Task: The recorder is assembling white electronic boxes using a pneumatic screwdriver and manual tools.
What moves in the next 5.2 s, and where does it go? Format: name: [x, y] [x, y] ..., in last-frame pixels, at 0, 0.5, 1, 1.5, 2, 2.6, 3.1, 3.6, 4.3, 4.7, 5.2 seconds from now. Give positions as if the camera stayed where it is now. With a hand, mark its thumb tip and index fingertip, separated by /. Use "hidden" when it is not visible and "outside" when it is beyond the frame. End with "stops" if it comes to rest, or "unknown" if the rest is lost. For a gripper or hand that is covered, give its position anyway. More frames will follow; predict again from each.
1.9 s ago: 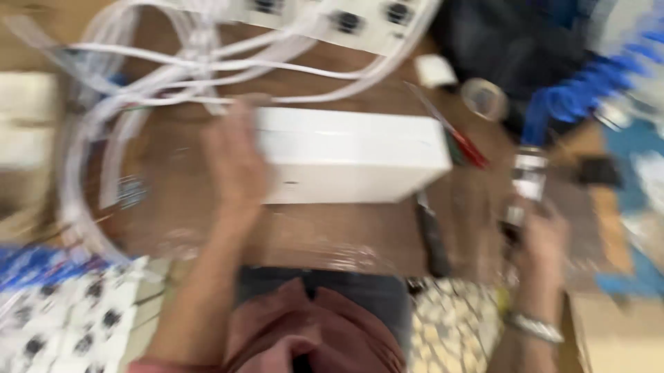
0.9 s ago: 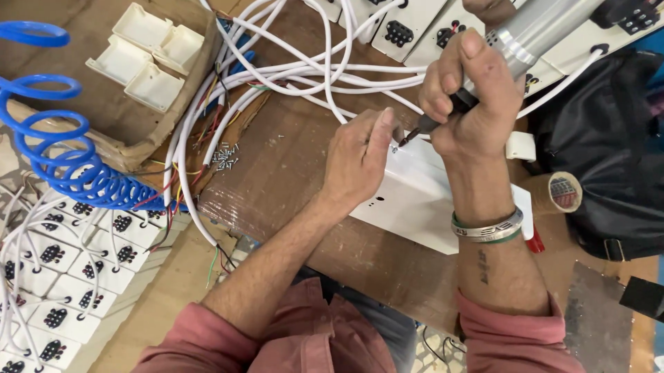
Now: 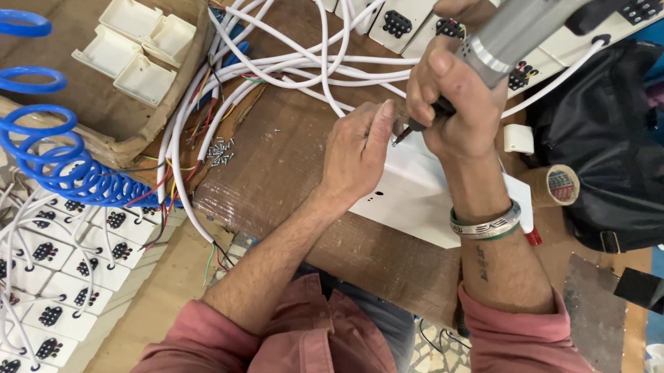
white electronic box: [430, 192] [428, 190] [427, 191] [426, 192] [427, 192] [425, 192] [426, 192] [427, 193] [452, 191] [405, 192] [394, 227]
silver pneumatic screwdriver: [503, 44] [500, 52] [496, 55] [497, 60] [497, 63] [494, 65] [494, 66] [486, 69] [471, 67] outside [575, 344]
left hand: [389, 110]/[388, 139] [387, 108]/[389, 135] [387, 110]/[382, 142] [385, 111]/[389, 140] [386, 110]/[384, 142] [383, 111]/[381, 145] [385, 111]/[379, 146] [382, 114]/[380, 146] [376, 118]/[384, 135] [344, 135]/[346, 139] [305, 136]/[325, 132]
right hand: [438, 58]/[442, 12] [430, 71]/[450, 27] [424, 78]/[446, 35] [430, 82]/[451, 35] [428, 81]/[432, 87] [426, 84]/[430, 93] [425, 86]/[429, 89] [415, 91]/[449, 58] [393, 104]/[424, 56] [601, 229]/outside [549, 352]/[600, 340]

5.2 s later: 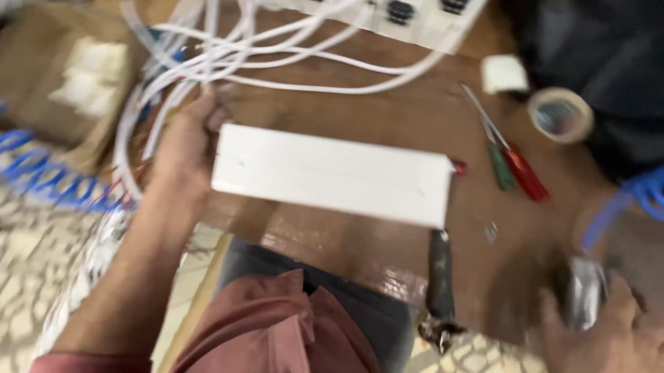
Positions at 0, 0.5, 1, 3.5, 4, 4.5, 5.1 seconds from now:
white electronic box: [332, 176] [133, 195] outside hidden hidden hidden hidden
silver pneumatic screwdriver: [584, 293] hidden hidden hidden hidden hidden [500, 190]
left hand: [210, 96]/[230, 89] [70, 178]/[122, 147] outside outside outside outside [95, 8]/outside
right hand: [553, 304]/[616, 285] [248, 283]/[248, 200] [215, 290]/[197, 247] [307, 167]/[311, 158] unknown

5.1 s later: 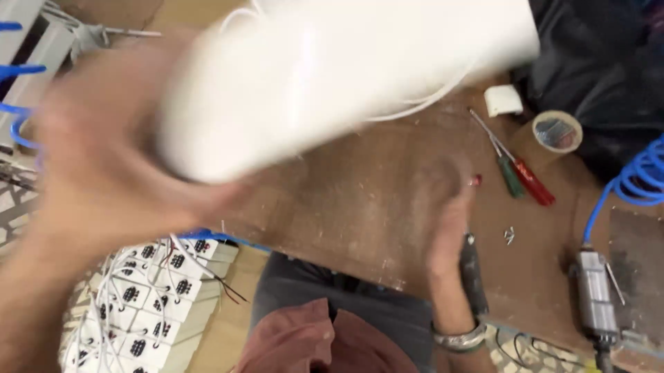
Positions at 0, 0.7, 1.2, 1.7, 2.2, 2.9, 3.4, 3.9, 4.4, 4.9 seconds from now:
white electronic box: [342, 78] [378, 188] [370, 187] [391, 198] [384, 190] stops
red-headed mallet with black grip: [472, 259] hidden hidden [512, 237] [613, 177] [502, 237] [501, 256] stops
small silver screw: hidden hidden hidden hidden hidden hidden hidden [488, 195] [475, 197] [472, 194]
left hand: [245, 158]/[205, 30] [339, 216]/[361, 150] [386, 238]/[372, 147] [458, 243]/[414, 169] [476, 241]/[447, 165] [480, 236]/[443, 164] [478, 235]/[446, 159] [476, 238]/[451, 162] [476, 234]/[444, 168] [472, 230]/[444, 169]
right hand: [450, 188]/[452, 158] [527, 174]/[473, 147] [497, 195]/[465, 166] [506, 266]/[518, 253] outside/[654, 167] [514, 249]/[515, 237] [548, 232]/[550, 230] [494, 201]/[496, 194] [488, 201]/[485, 192] [485, 205]/[481, 189]

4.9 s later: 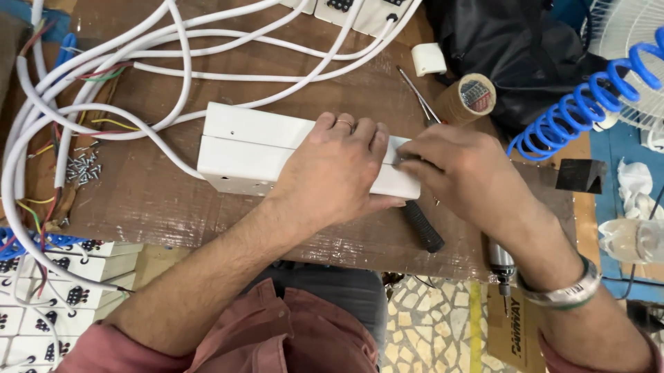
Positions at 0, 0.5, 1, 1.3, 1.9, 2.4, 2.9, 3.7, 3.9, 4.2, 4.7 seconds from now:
silver pneumatic screwdriver: [501, 254] [501, 254] [501, 254] [501, 254] [502, 231] [503, 219] [620, 113] [550, 59] [522, 53] [516, 57] [545, 81]
left hand: [396, 196]/[367, 136] [404, 195]/[367, 135] [401, 195]/[368, 136] [404, 193]/[366, 136] [402, 199]/[368, 127] [408, 193]/[363, 129] [400, 196]/[394, 126] [399, 193]/[400, 130] [397, 193]/[399, 130] [397, 194]/[395, 134] [397, 193]/[402, 127]
right hand: [410, 170]/[406, 154] [415, 164]/[407, 154] [411, 167]/[410, 145] [412, 166]/[404, 156] [416, 167]/[407, 158] [487, 232]/[516, 227] [555, 117]/[557, 81] [467, 71]/[481, 22] [444, 85]/[446, 30] [430, 95]/[439, 32] [454, 93]/[477, 61]

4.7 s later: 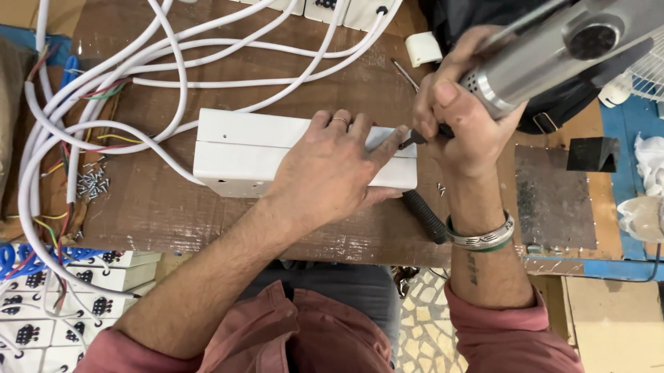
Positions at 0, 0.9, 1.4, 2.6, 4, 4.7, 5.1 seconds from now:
white electronic box: [305, 155] [303, 155] [304, 154] [306, 153] [310, 162] [310, 167] [326, 164]
silver pneumatic screwdriver: [529, 70] [528, 83] [526, 85] [518, 87] [519, 159] [495, 203] [495, 203]
small silver screw: [400, 147] [399, 148] [399, 147] [398, 147] [408, 160] stops
small silver screw: hidden hidden hidden hidden hidden [440, 184] [450, 154]
left hand: [395, 190]/[395, 123] [395, 188]/[394, 124] [396, 189]/[393, 125] [396, 186]/[394, 122] [333, 191]/[311, 104] [276, 193]/[241, 120] [297, 194]/[259, 115]
right hand: [442, 86]/[463, 52] [441, 99]/[475, 72] [442, 98]/[456, 45] [435, 107]/[463, 84] [490, 175]/[533, 152] [448, 188]/[445, 179] [454, 163]/[459, 152]

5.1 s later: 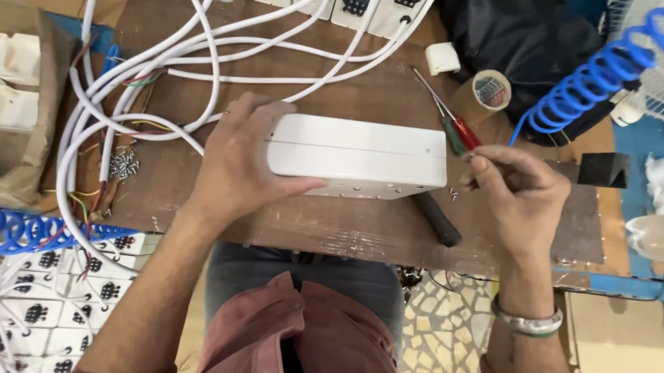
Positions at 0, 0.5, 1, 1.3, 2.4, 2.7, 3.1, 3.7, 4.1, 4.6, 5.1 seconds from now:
white electronic box: [348, 155] [356, 158] [358, 157] [356, 157] [354, 154] [350, 152] [379, 154] [354, 151] [341, 156] [352, 158] [365, 166]
small silver screw: [467, 154] [429, 162] [421, 158] [418, 156] [411, 152] [426, 86] hidden hidden hidden hidden hidden
left hand: [318, 183]/[290, 106] [328, 183]/[301, 111] [331, 181]/[304, 111] [333, 181]/[304, 109] [332, 181]/[304, 109] [330, 176]/[293, 100] [311, 156]/[304, 97] [324, 176]/[291, 108] [314, 179]/[286, 108] [322, 182]/[295, 111] [332, 192]/[307, 122]
right hand: [470, 163]/[475, 152] [434, 174]/[434, 163] [429, 165]/[425, 156] [428, 160]/[422, 158] [420, 153]/[419, 156] [435, 88]/[433, 92] [161, 153]/[164, 154] [465, 104]/[470, 93] [460, 198]/[463, 188] [456, 198]/[458, 192] [430, 123]/[430, 116]

